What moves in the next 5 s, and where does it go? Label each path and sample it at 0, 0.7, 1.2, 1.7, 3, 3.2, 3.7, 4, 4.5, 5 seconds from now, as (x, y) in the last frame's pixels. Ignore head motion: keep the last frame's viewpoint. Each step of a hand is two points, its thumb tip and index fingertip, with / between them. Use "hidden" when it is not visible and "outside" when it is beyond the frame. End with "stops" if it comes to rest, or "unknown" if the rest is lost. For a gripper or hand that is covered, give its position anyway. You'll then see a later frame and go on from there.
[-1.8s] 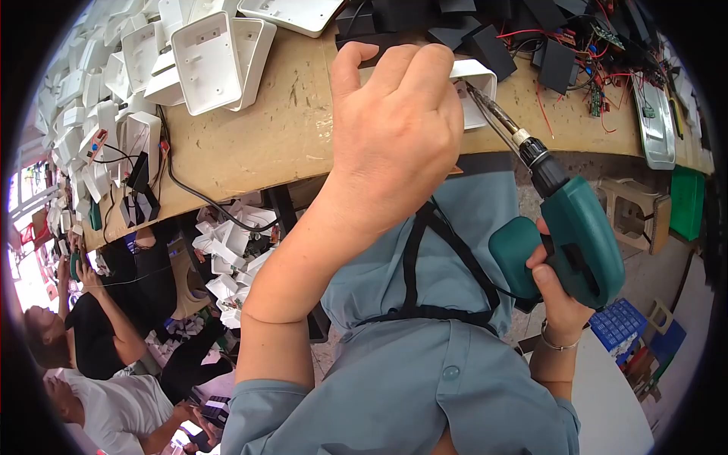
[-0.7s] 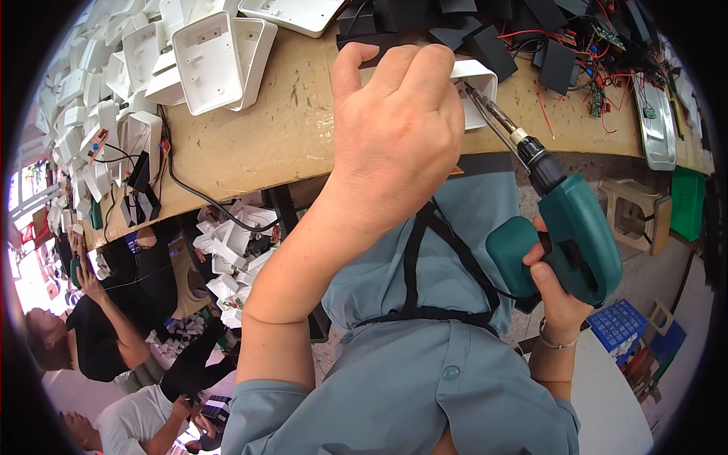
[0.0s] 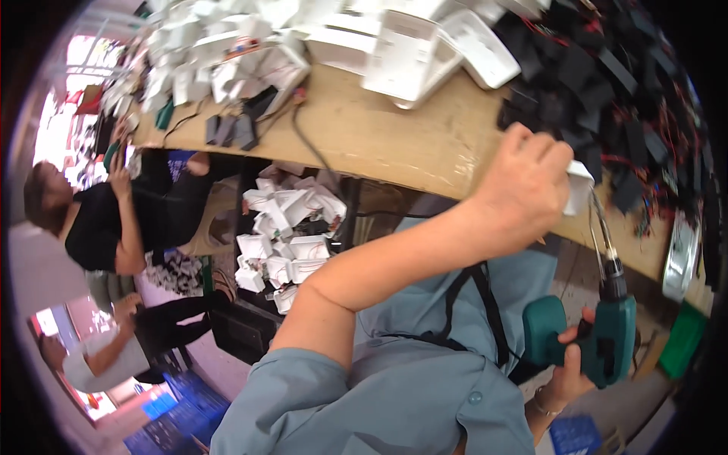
white plastic casing: (573, 187) (423, 99) (218, 37) (225, 37) hidden hidden hidden hidden hidden hidden
black box with wired circuit board: hidden (441, 227) (215, 140) (241, 134) hidden hidden hidden hidden hidden hidden
black box with wired circuit board: hidden hidden hidden hidden hidden (589, 42) (582, 39) outside (441, 99) hidden
left hand: (550, 199)/(548, 187) (392, 128)/(390, 119) (213, 36)/(215, 32) (198, 21)/(192, 17) (586, 142)/(577, 102) (586, 59)/(557, 45) (561, 77)/(564, 55) unknown
right hand: (570, 348)/(601, 312) (590, 349)/(619, 313) (585, 344)/(616, 307) (584, 341)/(614, 303) (589, 351)/(618, 317) stops

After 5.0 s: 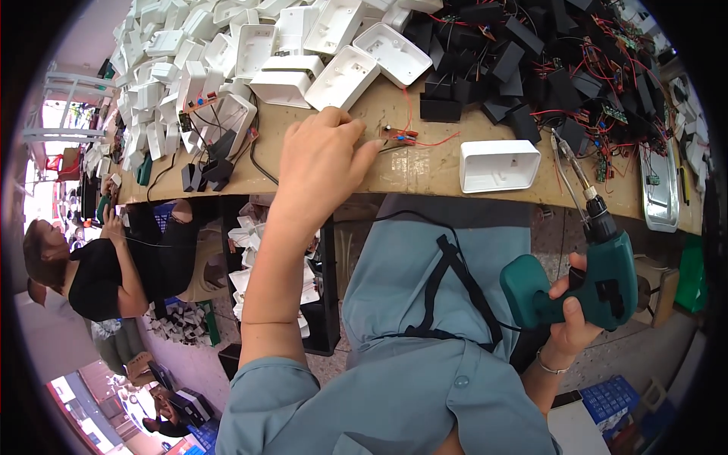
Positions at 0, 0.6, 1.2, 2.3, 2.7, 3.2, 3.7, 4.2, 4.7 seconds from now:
green soldering gun: (609, 273) (610, 273) (610, 270) (557, 195) (581, 219) (563, 234) (575, 234) (597, 314) (587, 304)
black box with wired circuit board: hidden hidden (330, 143) (384, 152) (385, 153) (388, 157) stops
left hand: (374, 145)/(357, 139) (396, 161)/(376, 130) (426, 151)/(420, 140) (462, 206)/(465, 201) (461, 217)/(459, 215) (465, 231)/(461, 227) (470, 232)/(471, 226) (490, 206)/(493, 198) (492, 182)/(488, 181)
right hand: (572, 297)/(598, 252) (572, 297)/(601, 251) (572, 292)/(601, 247) (538, 241)/(521, 177) (535, 255)/(557, 197) (497, 252)/(521, 205) (508, 242)/(510, 237) (553, 330)/(585, 290) (546, 325)/(572, 285)

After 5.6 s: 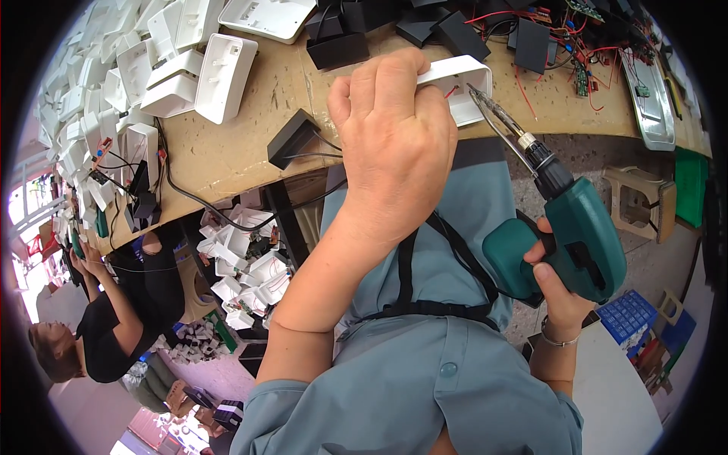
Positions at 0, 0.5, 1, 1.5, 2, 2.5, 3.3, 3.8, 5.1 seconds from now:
green soldering gun: (581, 233) (578, 227) (578, 223) (579, 225) (583, 228) (582, 226) (587, 231) (590, 239) (619, 184)
left hand: (431, 107)/(425, 107) (434, 105)/(431, 95) (433, 109)/(430, 99) (434, 110)/(430, 102) (436, 109)/(431, 97) (434, 110)/(430, 102) (436, 107)/(430, 97) (432, 113)/(425, 104) (447, 160)/(457, 144)
right hand: (537, 267)/(558, 212) (535, 261)/(552, 211) (536, 260)/(553, 210) (538, 263)/(560, 208) (538, 269)/(561, 213) (539, 260)/(557, 219) (542, 270)/(567, 213) (544, 277)/(572, 217) (591, 235)/(581, 141)

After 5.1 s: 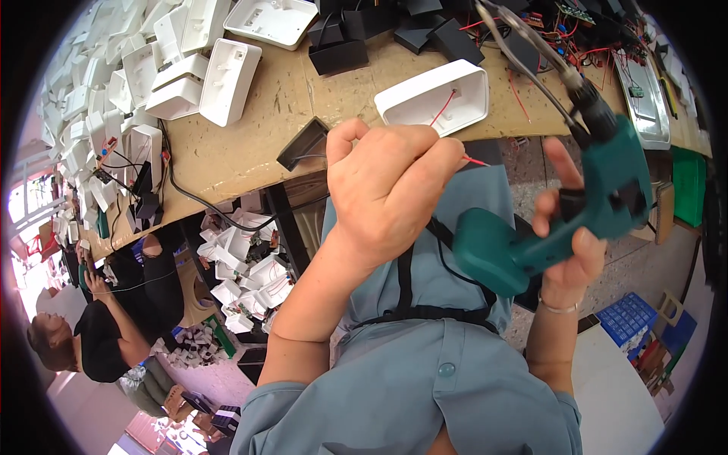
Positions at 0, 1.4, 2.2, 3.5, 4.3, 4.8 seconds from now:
green soldering gun: (612, 182) (543, 137) (580, 244) (572, 223) (573, 235) (570, 230)
left hand: (443, 162)/(453, 146) (420, 113)/(417, 106) (418, 102)/(418, 97) stops
right hand: (586, 232)/(574, 141) (531, 194)/(501, 96) (538, 283)/(554, 221) (535, 250)/(554, 202) (535, 261)/(558, 209) (532, 255)/(550, 209)

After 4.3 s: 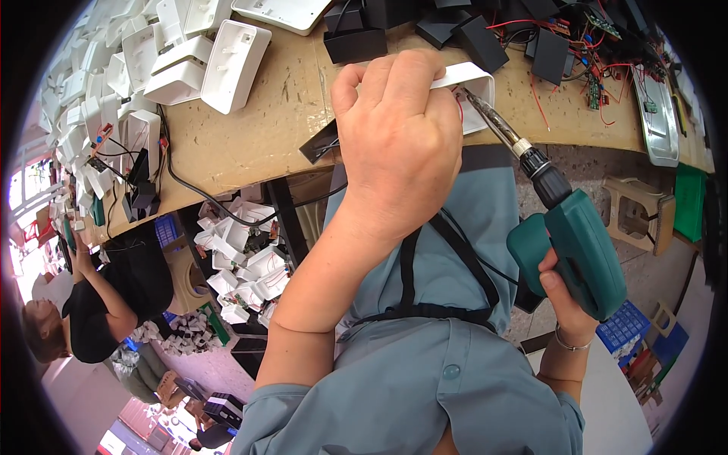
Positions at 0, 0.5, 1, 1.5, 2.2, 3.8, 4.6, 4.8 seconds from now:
right hand: (542, 269)/(568, 219) (539, 263)/(560, 218) (540, 264)/(566, 218) (540, 261)/(567, 212) (541, 267)/(570, 218) (545, 264)/(574, 215) (547, 273)/(568, 236) (547, 270)/(568, 229)

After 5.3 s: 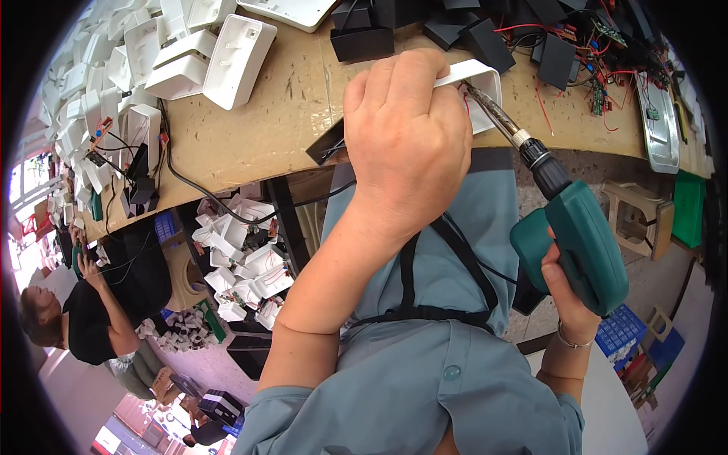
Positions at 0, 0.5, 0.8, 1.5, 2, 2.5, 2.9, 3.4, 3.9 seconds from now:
green soldering gun: (584, 241) (585, 239) (585, 244) (603, 266) (606, 264) (628, 255) (626, 241) (629, 242) (628, 232)
white plastic casing: (470, 94) (470, 94) (470, 94) (465, 93) (465, 89) (378, 52) (47, 152) (87, 116) (87, 116)
white plastic casing: (240, 61) (240, 61) (240, 61) (240, 61) (240, 61) (240, 61) (240, 61) (240, 61) (281, 36)
black box with wired circuit board: (325, 141) (326, 141) (326, 141) (326, 139) (330, 134) (187, 177) (102, 222) (119, 166) (119, 166)
left hand: (443, 99)/(446, 92) (445, 100)/(447, 92) (443, 100)/(446, 92) (446, 96)/(443, 92) (450, 94)/(445, 88) (316, 88)/(313, 78) (44, 157)/(45, 144) (67, 117)/(72, 107) (275, 51)/(255, 30)
right hand: (544, 266)/(571, 218) (547, 265)/(579, 215) (545, 268)/(578, 218) (554, 291)/(585, 234) (556, 284)/(590, 232) (584, 277)/(617, 226) (584, 268)/(617, 217) (586, 269)/(620, 216) (580, 257)/(620, 205)

